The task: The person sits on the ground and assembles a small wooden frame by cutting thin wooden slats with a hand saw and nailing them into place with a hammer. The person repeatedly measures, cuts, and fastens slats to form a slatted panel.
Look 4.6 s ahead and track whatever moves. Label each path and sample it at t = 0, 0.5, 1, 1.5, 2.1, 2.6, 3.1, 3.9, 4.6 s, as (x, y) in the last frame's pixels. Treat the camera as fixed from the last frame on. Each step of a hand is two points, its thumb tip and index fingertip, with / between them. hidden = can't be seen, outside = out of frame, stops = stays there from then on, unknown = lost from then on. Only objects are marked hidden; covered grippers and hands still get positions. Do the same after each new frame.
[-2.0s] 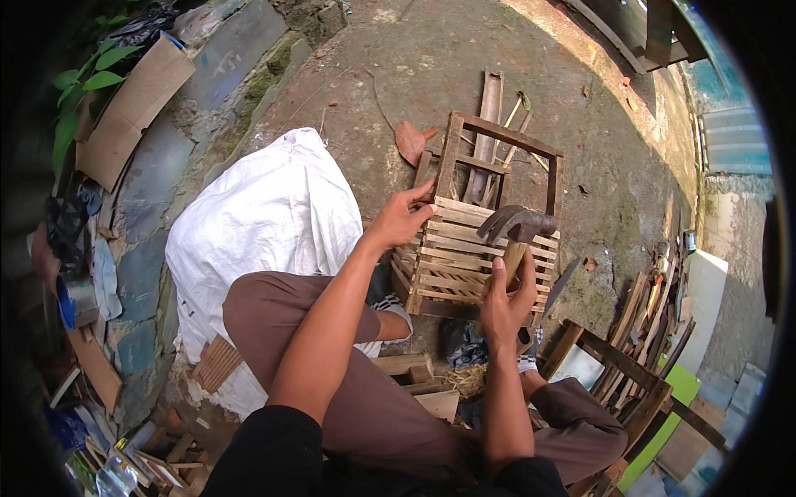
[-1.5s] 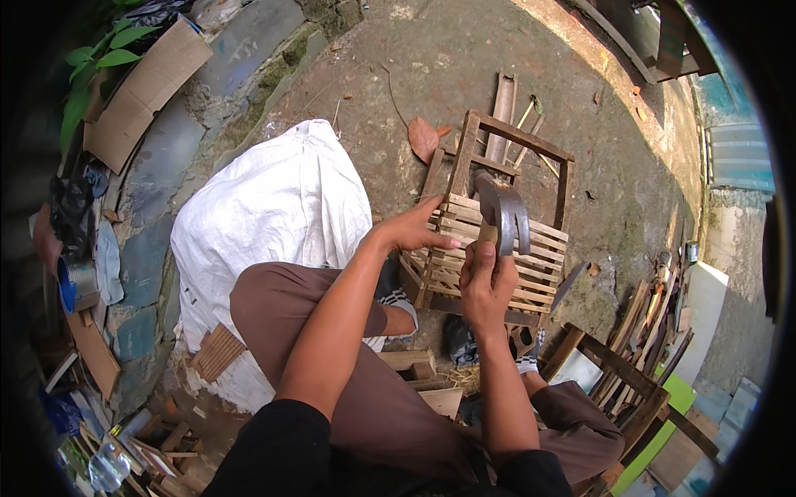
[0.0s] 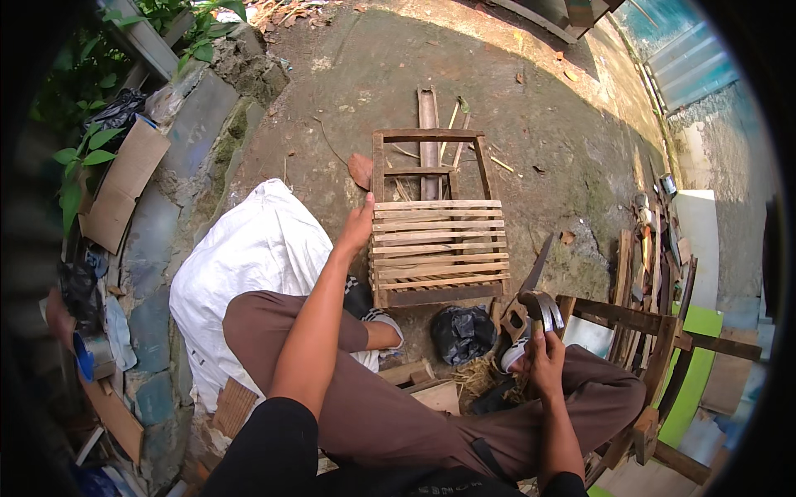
slatted wooden frame: (438, 224) (449, 224) (415, 215) (450, 231) (458, 225) (457, 212) (458, 214) (385, 216) (347, 203)
claw hammer: (541, 323) (554, 328) (574, 336) (570, 332) (571, 335) (562, 328) (539, 322) (520, 302) (488, 262)
left hand: (374, 195)/(381, 211) (364, 182)/(398, 196) (399, 174)/(424, 189) (465, 245)/(465, 234) (481, 232)/(477, 227) (495, 253)/(509, 214) (498, 241)/(488, 205) (368, 210)/(357, 206) (363, 203)/(353, 203)
right hand: (536, 332)/(527, 335) (550, 322)/(534, 325) (576, 322)/(560, 318) (569, 318)/(553, 315) (571, 321)/(556, 312) (564, 315)/(551, 309) (538, 310)/(526, 308) (512, 298)/(502, 299) (479, 269)/(488, 264)

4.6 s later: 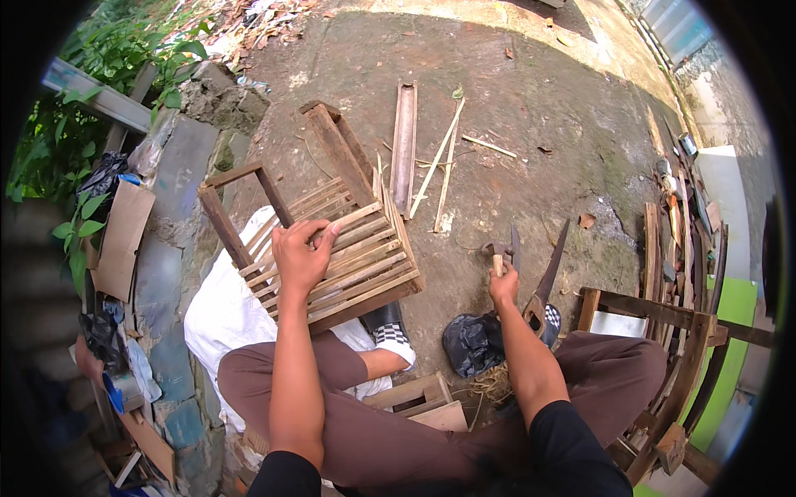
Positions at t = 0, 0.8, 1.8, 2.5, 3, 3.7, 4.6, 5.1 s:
slatted wooden frame: (321, 230) (342, 218) (338, 213) (331, 195) stops
long thin wooden slat: (448, 171) (450, 162) (559, 249) (605, 409) (453, 296) (461, 295) (422, 274) (444, 291)
black plastic bag: (473, 344) (473, 344) (473, 344) (473, 344) (473, 344) (469, 333) (465, 284) (468, 293)
left hand: (336, 228)/(327, 229) (366, 201)/(355, 211) (365, 188)/(352, 175) (558, 378)/(572, 352) (448, 269)/(440, 224) (446, 261)/(441, 230) (410, 238)/(405, 213) (441, 257)/(434, 243)
right hand: (492, 270)/(502, 263) (441, 231)/(450, 236) (589, 283)/(580, 301) (624, 375)/(609, 371) (608, 314)/(599, 313) (446, 356)/(471, 316) (488, 284)/(483, 283) (463, 288)/(462, 260)

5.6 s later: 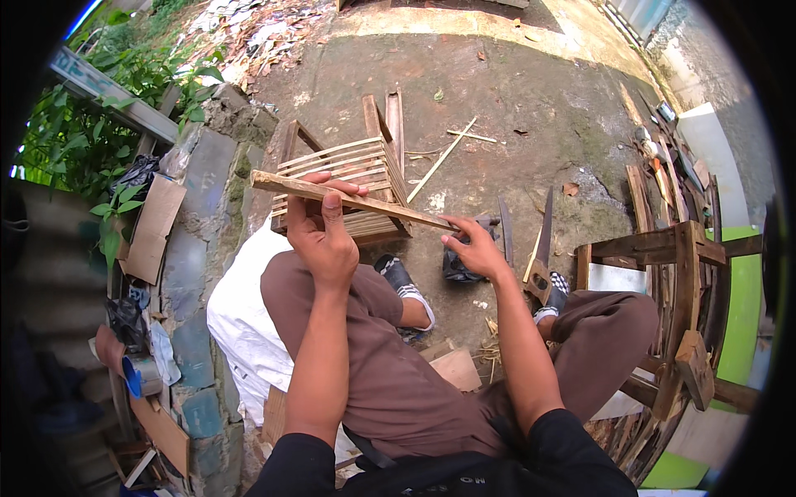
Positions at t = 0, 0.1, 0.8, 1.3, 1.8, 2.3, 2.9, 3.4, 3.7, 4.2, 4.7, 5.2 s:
long thin wooden slat: (354, 201) (359, 202) (482, 195) (529, 183) (512, 180) (508, 187) (533, 197) (648, 289) (643, 254) (675, 255) (724, 333) hidden
machete with wooden handle: (507, 240) (507, 240) (504, 255) (493, 255) (503, 244) (673, 206) (681, 283) (693, 299) (694, 300) (692, 384) (676, 475) (629, 492)
left hand: (332, 189)/(325, 172) (340, 190)/(334, 169) (475, 173)/(467, 155) (522, 166)/(519, 151) (487, 154)/(480, 142) (346, 148)/(379, 146) (432, 118)/(455, 117) (587, 254)/(638, 249) (582, 193)/(617, 216) (618, 154)/(658, 199) unknown
right hand: (445, 238)/(446, 221) (444, 243)/(445, 229) (507, 291)/(515, 287) (492, 301)/(503, 290) (492, 267)/(495, 273) (628, 275)/(627, 283) (627, 363)/(624, 364) (637, 364)/(629, 361) (636, 369)/(626, 365) (623, 426)/(620, 421) outside/(597, 486) outside/(582, 494)

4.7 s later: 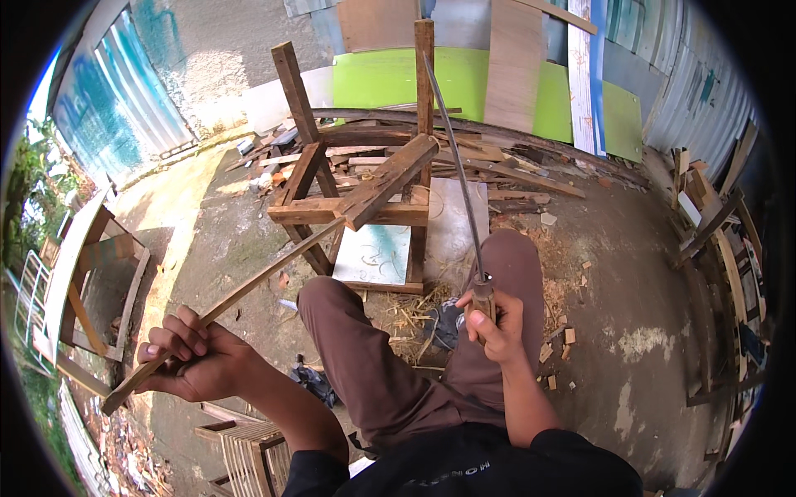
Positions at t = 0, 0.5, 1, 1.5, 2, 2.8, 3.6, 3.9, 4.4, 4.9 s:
long thin wooden slat: (236, 296) (229, 250) (260, 180) (236, 199) (301, 113) (339, 155) (351, 164) (348, 167) (353, 164) (346, 170)
machete with wooden handle: (463, 189) (506, 225) (436, 119) (372, 144) (427, 131) (363, 170) (350, 193) (378, 178) (381, 191) (405, 187)
left hand: (135, 389)/(158, 356) (114, 335)/(148, 285) (132, 234)/(185, 190) (113, 257)/(153, 218) (184, 127)/(239, 106) (224, 204)/(298, 190) (260, 223)/(319, 220) (252, 228)/(310, 222) (263, 225)/(320, 220) (261, 235)/(312, 230)
right hand: (471, 311)/(459, 305) (511, 299)/(501, 291) (443, 192)/(449, 191) (410, 168)/(410, 153) (437, 180)/(438, 164) (420, 222)/(406, 201) (426, 222)/(409, 198) (433, 220)/(420, 199) (437, 225)/(422, 204) (437, 224)/(451, 234)

